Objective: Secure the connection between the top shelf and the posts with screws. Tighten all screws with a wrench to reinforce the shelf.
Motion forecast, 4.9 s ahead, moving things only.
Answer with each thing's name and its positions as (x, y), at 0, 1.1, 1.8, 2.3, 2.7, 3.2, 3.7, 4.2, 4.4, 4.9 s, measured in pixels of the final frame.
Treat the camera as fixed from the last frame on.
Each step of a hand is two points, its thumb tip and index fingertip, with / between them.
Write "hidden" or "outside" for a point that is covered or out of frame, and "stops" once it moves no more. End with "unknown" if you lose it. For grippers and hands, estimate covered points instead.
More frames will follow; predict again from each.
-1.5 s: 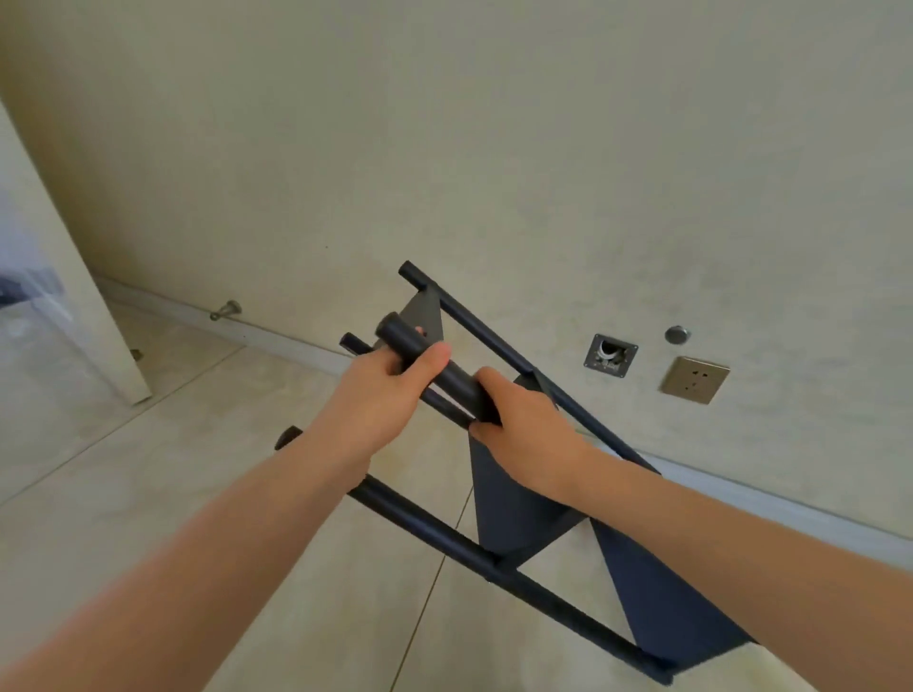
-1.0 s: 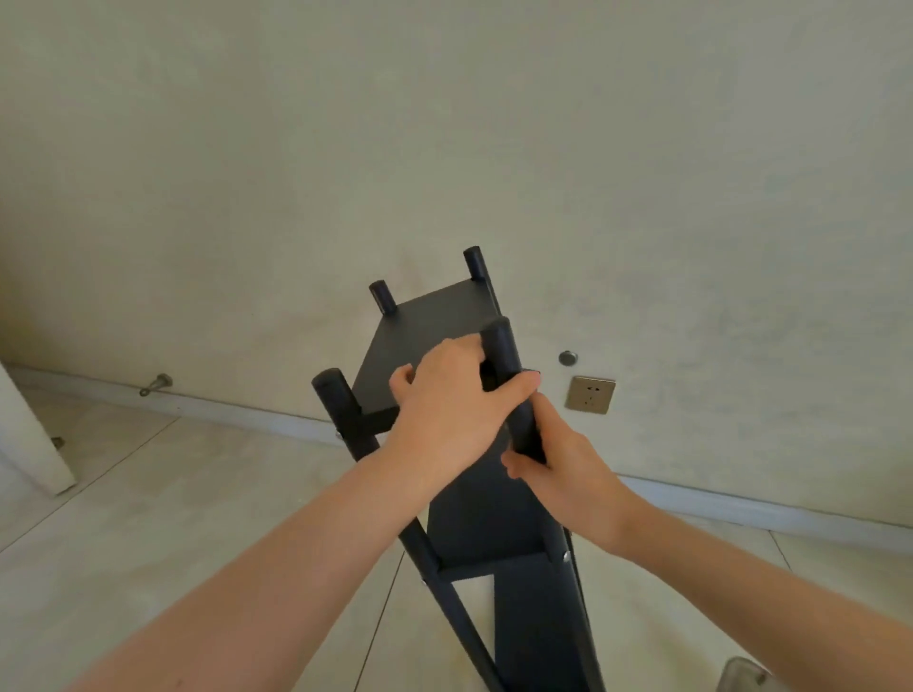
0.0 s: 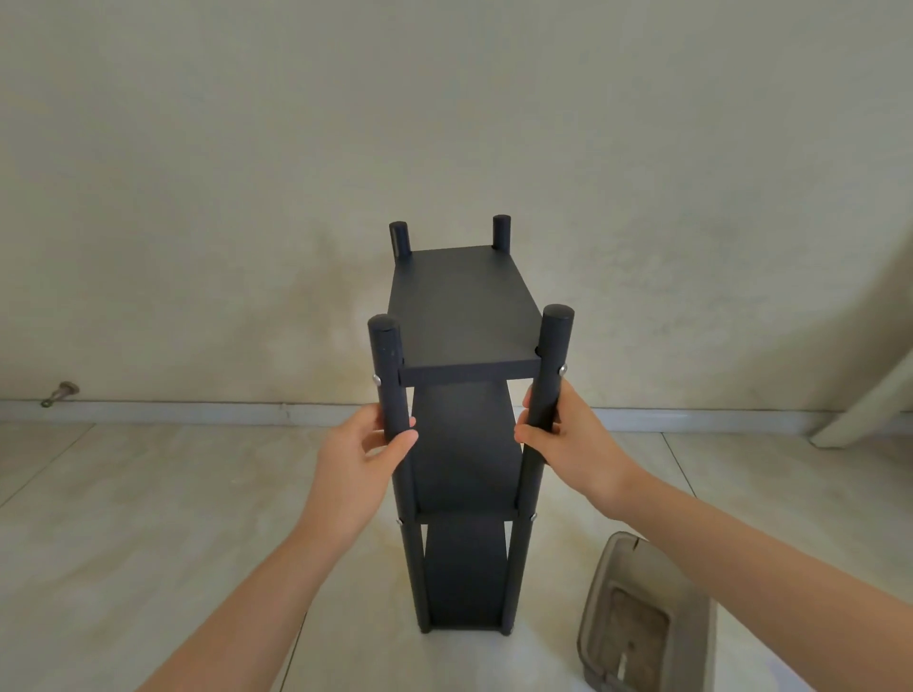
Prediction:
black three-tier shelf: (465, 457) (502, 512) (485, 477) (491, 480) (504, 476) (507, 478) (500, 472) (511, 474) (508, 469) (518, 463)
translucent brown plastic bin: (645, 625) (645, 625) (645, 625) (645, 625) (645, 625) (645, 625) (636, 639) (641, 691) stops
left hand: (411, 430)/(411, 413) (427, 414)/(427, 406) (407, 364)/(412, 357) (529, 417)/(527, 412) (534, 401)/(531, 412) (538, 392)/(535, 399) (539, 381)/(536, 389) (553, 388)/(550, 398) (547, 391)/(543, 402) (547, 393)/(543, 405)
right hand: (516, 423)/(523, 409) (582, 432)/(565, 388) (541, 368)/(535, 334) (492, 354)/(506, 320) (586, 412)/(579, 434) (586, 608)/(617, 594) outside/(588, 646) outside outside outside

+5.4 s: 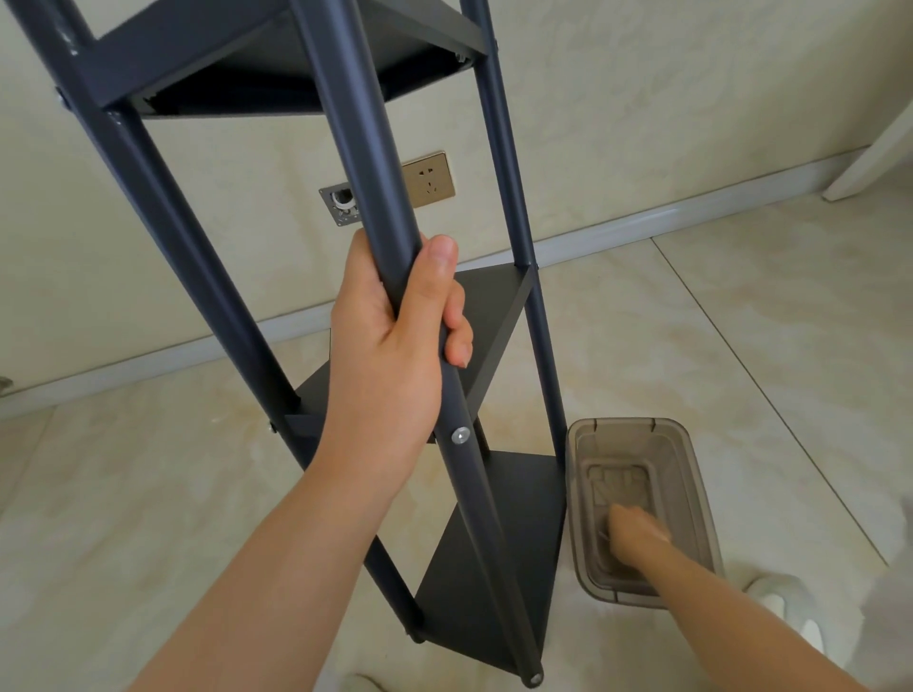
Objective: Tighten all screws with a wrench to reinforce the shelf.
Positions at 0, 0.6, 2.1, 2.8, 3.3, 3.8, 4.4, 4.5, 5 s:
black three-tier shelf: (421, 364) (389, 378) (404, 434) (398, 438) (397, 437) (405, 439) (408, 451) (411, 452) (424, 440)
small silver wrench: hidden hidden (389, 192) (194, 120) (180, 91) (138, 85) (108, 97) (149, 105) (165, 94)
left hand: (442, 234)/(443, 255) (398, 235)/(402, 258) (339, 273)/(361, 331) (244, 226)/(318, 363) (255, 247)/(321, 374) (337, 285)/(294, 400) (338, 360)/(278, 408) (346, 362)/(286, 411) (366, 335)/(307, 398)
right hand: (617, 537)/(613, 533) (592, 442)/(593, 447) (433, 227)/(404, 239) (330, 187)/(297, 223) (320, 171)/(294, 206) (293, 163)/(270, 209) (272, 158)/(282, 244) (269, 154)/(295, 242) (322, 166)/(317, 235)

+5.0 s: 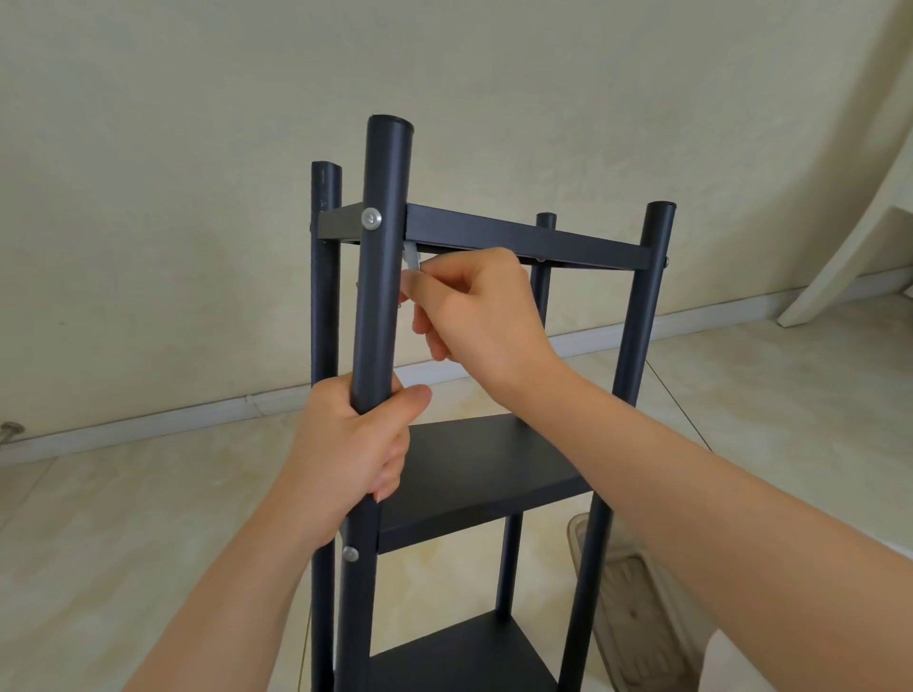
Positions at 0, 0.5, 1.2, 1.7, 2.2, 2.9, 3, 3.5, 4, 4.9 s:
black three-tier shelf: (459, 471) (463, 471) (460, 476) (459, 471) (446, 477) (431, 479) (432, 475) (432, 472) (424, 481) (377, 477)
small silver wrench: (412, 265) (416, 262) (410, 254) (422, 266) (384, 278) (354, 258) (359, 258) (476, 314) (588, 293) (479, 320)
left hand: (419, 392)/(385, 428) (423, 374)/(395, 420) (399, 352)/(404, 373) (391, 347)/(390, 376) (354, 347)/(374, 368) (338, 346)/(363, 364) (340, 349)/(363, 368) (348, 354)/(345, 368) (315, 371)/(303, 392) (225, 361)/(233, 365)
right hand: (414, 280)/(411, 321) (414, 275)/(407, 318) (403, 266)/(403, 307) (417, 277)/(422, 322) (388, 266)/(392, 313) (362, 273)/(361, 318) (369, 272)/(366, 316) (472, 331)/(456, 350) (582, 304)/(567, 317) (469, 336)/(451, 365)

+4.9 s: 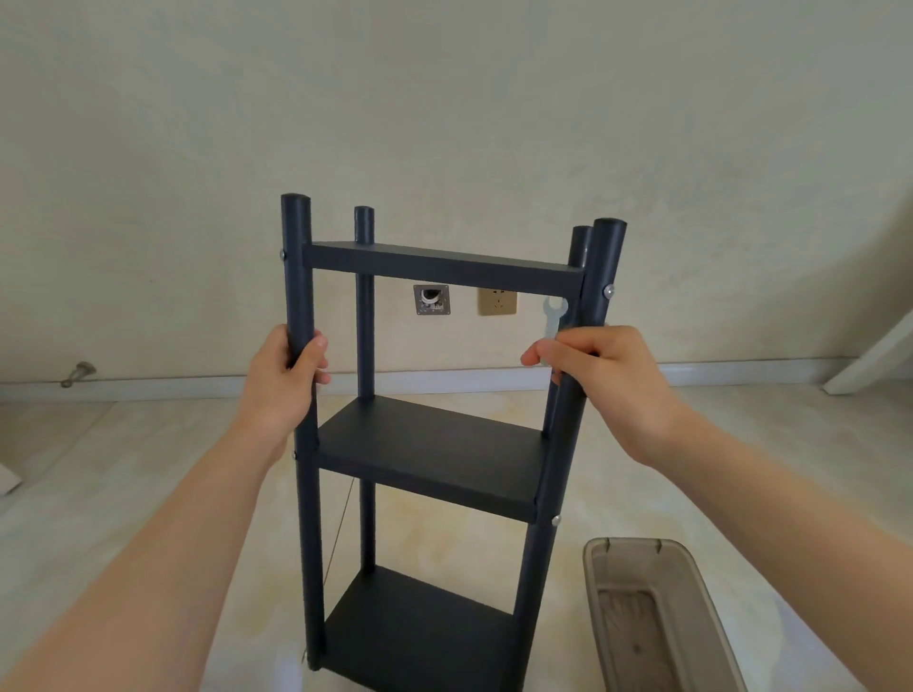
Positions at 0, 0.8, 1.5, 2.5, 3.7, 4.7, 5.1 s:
black three-tier shelf: (434, 454) (453, 451) (446, 460) (509, 498) (517, 498) (530, 503) (527, 501)
small silver wrench: (551, 328) (516, 319) (456, 300) (542, 277) (488, 287) (488, 279) (499, 293)
left hand: (315, 333)/(319, 337) (328, 355)/(311, 353) (514, 394)/(508, 434) (485, 366)/(492, 383) (484, 365)/(481, 396) (501, 387)/(494, 411) (496, 379)/(478, 435)
right hand: (538, 341)/(521, 363) (499, 342)/(488, 362) (444, 323)/(426, 349) (534, 302)/(517, 329) (486, 296)/(478, 332) (486, 285)/(498, 327) (498, 303)/(500, 344)

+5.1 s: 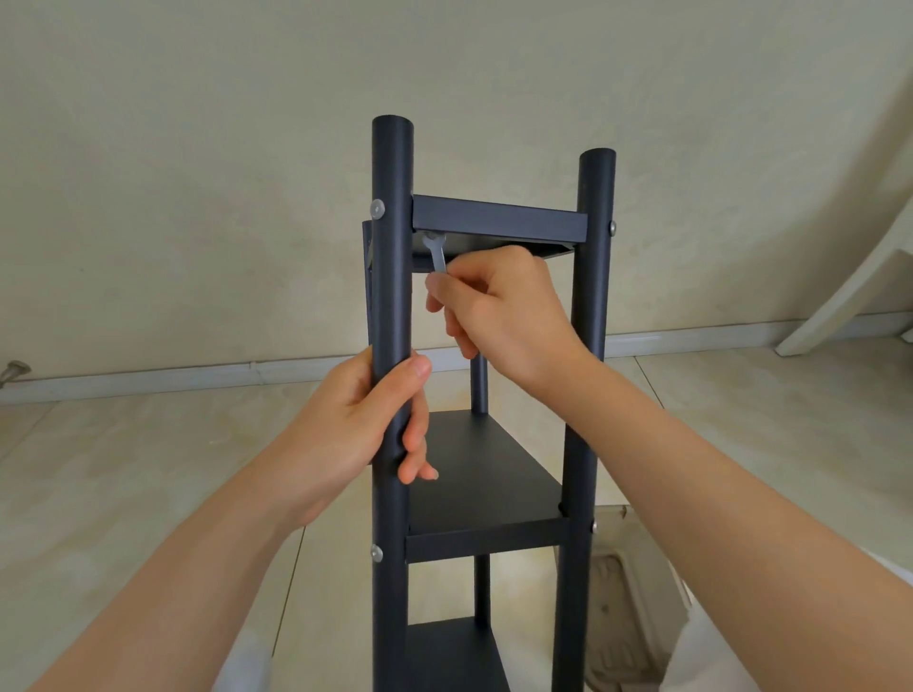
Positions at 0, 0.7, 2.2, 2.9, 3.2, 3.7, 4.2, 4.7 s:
black three-tier shelf: (471, 482) (478, 487) (473, 487) (478, 485) (480, 486) (493, 490) (474, 472) (452, 472)
small silver wrench: (439, 264) (431, 256) (436, 251) (427, 248) (437, 254) (489, 272) (541, 255) (556, 257)
left hand: (434, 356)/(419, 417) (432, 360)/(426, 419) (427, 355)/(427, 408) (434, 356)/(429, 407) (455, 360)/(454, 384) (477, 361)/(464, 379) (448, 354)/(427, 361) (420, 352)/(397, 362)
right hand: (439, 274)/(443, 318) (428, 265)/(432, 318) (435, 257)/(434, 303) (423, 258)/(427, 305) (438, 261)/(445, 321) (486, 287)/(488, 343) (539, 269)/(536, 310) (536, 273)/(518, 290)

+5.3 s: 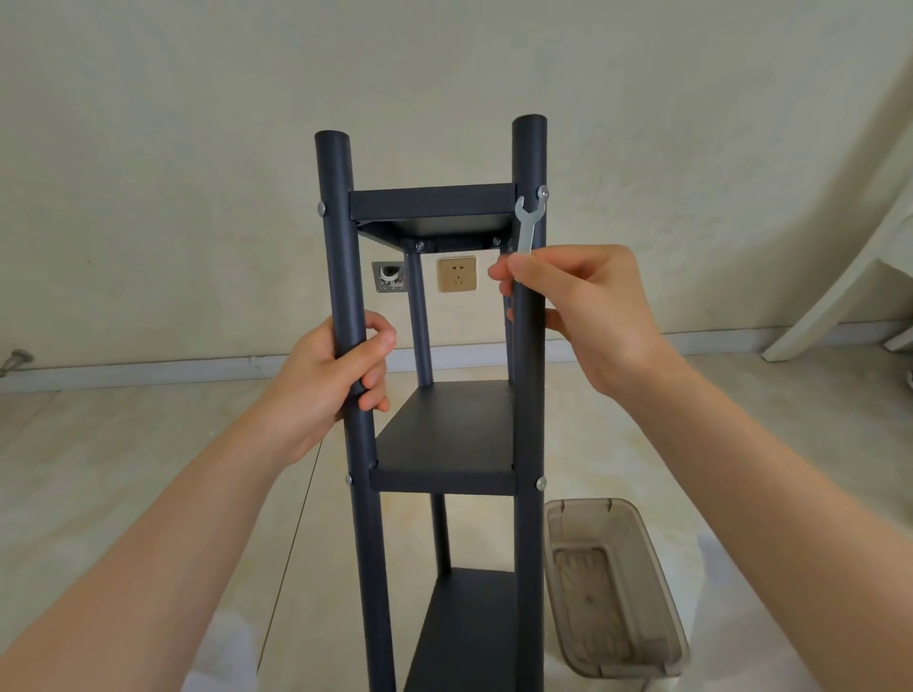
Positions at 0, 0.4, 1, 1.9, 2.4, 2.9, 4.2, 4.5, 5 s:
black three-tier shelf: (449, 435) (442, 424) (420, 416) (439, 445) (442, 461) (442, 464) (460, 477) (462, 477) (469, 489)
small silver wrench: (525, 240) (479, 242) (406, 245) (444, 293) (421, 282) (398, 276) (408, 273) (423, 286) (418, 286)
left hand: (395, 334)/(394, 337) (357, 316)/(359, 312) (375, 312)/(418, 330) (379, 312)/(426, 328) (364, 314)/(414, 354) (350, 315)/(402, 358) (365, 321)/(420, 365) (364, 320)/(415, 366) (369, 325)/(419, 374)
right hand: (511, 262)/(493, 273) (468, 269)/(449, 273) (402, 272)/(382, 284) (437, 312)/(424, 335) (422, 302)/(404, 319) (392, 293)/(394, 319) (402, 280)/(421, 325) (419, 304)/(417, 330) (414, 302)/(441, 335)

